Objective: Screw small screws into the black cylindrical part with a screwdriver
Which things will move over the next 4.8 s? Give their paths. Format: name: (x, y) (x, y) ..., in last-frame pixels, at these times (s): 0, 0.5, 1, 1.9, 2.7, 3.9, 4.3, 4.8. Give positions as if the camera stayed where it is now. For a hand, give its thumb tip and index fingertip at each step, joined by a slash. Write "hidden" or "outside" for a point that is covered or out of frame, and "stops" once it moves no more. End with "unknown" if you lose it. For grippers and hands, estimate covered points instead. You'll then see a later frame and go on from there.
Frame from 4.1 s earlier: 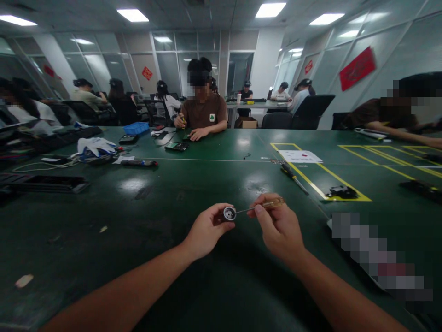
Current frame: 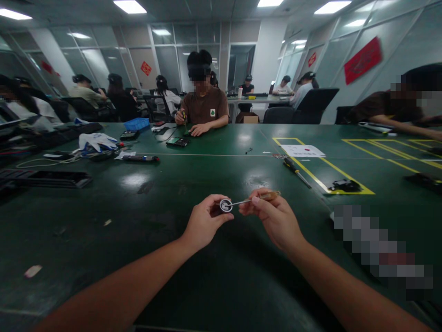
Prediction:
amber-handled screwdriver: (259, 198) (260, 202) (262, 213) (255, 201) (258, 209) stops
right hand: (252, 198)/(250, 201) (249, 203)/(248, 205) (249, 212)/(245, 214) (247, 200)/(246, 201) (246, 209)/(243, 210) (248, 205)/(245, 205) (248, 209)/(244, 209) (245, 210)/(240, 213)

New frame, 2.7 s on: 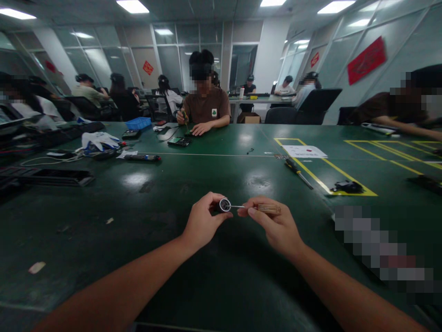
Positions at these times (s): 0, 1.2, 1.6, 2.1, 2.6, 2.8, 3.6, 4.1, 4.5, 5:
black cylindrical part with silver rim: (223, 205) (221, 203) (224, 207) (229, 213) (231, 218) (229, 216) (228, 214) (227, 214) (225, 211) (222, 208)
amber-handled screwdriver: (260, 208) (260, 205) (261, 209) (258, 207) (254, 204) (253, 203) (256, 202) (254, 202) (254, 201) (251, 215)
left hand: (232, 214)/(227, 202) (231, 212)/(224, 198) (232, 215)/(228, 201) (234, 221)/(236, 206) (236, 226)/(242, 212) (235, 224)/(240, 209) (233, 223)/(237, 207) (233, 222)/(237, 208) (231, 219)/(235, 205) (226, 215)/(230, 200)
right hand: (248, 208)/(245, 210) (249, 205)/(246, 205) (250, 208)/(246, 209) (246, 210)/(242, 213) (245, 206)/(242, 211) (246, 205)/(241, 210) (246, 204)/(238, 210) (243, 204)/(237, 210) (244, 203)/(241, 208) (241, 215)/(236, 216)

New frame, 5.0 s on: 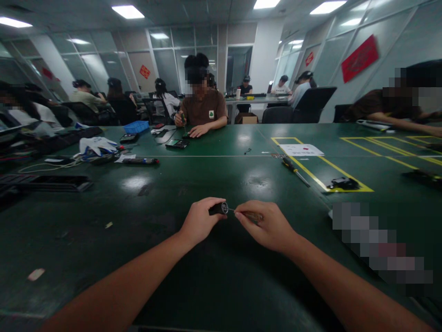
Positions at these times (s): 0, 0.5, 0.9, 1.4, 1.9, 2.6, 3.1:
black cylindrical part with silver rim: (220, 208) (218, 206) (220, 209) (220, 209) (220, 210) (211, 201) (206, 206)
amber-handled screwdriver: (248, 215) (253, 209) (249, 211) (250, 209) (251, 201) (256, 195) (257, 200)
left hand: (224, 216)/(227, 201) (223, 214)/(226, 198) (224, 215)/(228, 201) (224, 215)/(229, 201) (226, 217)/(231, 204) (214, 207)/(218, 194) (208, 210)/(215, 201)
right hand: (238, 215)/(234, 216) (242, 208)/(239, 211) (238, 210)/(235, 214) (239, 209)/(237, 212) (241, 199)/(241, 216) (247, 196)/(244, 196) (257, 205)/(250, 201)

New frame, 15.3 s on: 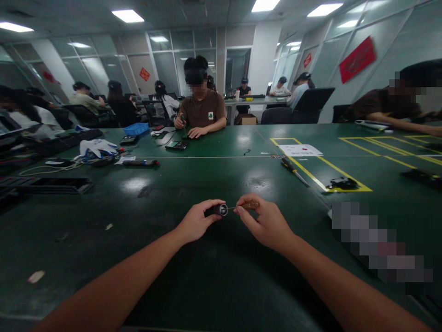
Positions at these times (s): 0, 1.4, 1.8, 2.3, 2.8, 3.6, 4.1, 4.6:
amber-handled screwdriver: (247, 207) (244, 199) (250, 197) (250, 199) (250, 197) (249, 195) (260, 187) (258, 191)
right hand: (238, 209)/(237, 206) (239, 202)/(234, 204) (244, 198)/(242, 200) (243, 198)/(243, 198) (246, 194)/(245, 198) (244, 192)/(242, 197) (252, 188)/(249, 187) (250, 194)/(245, 189)

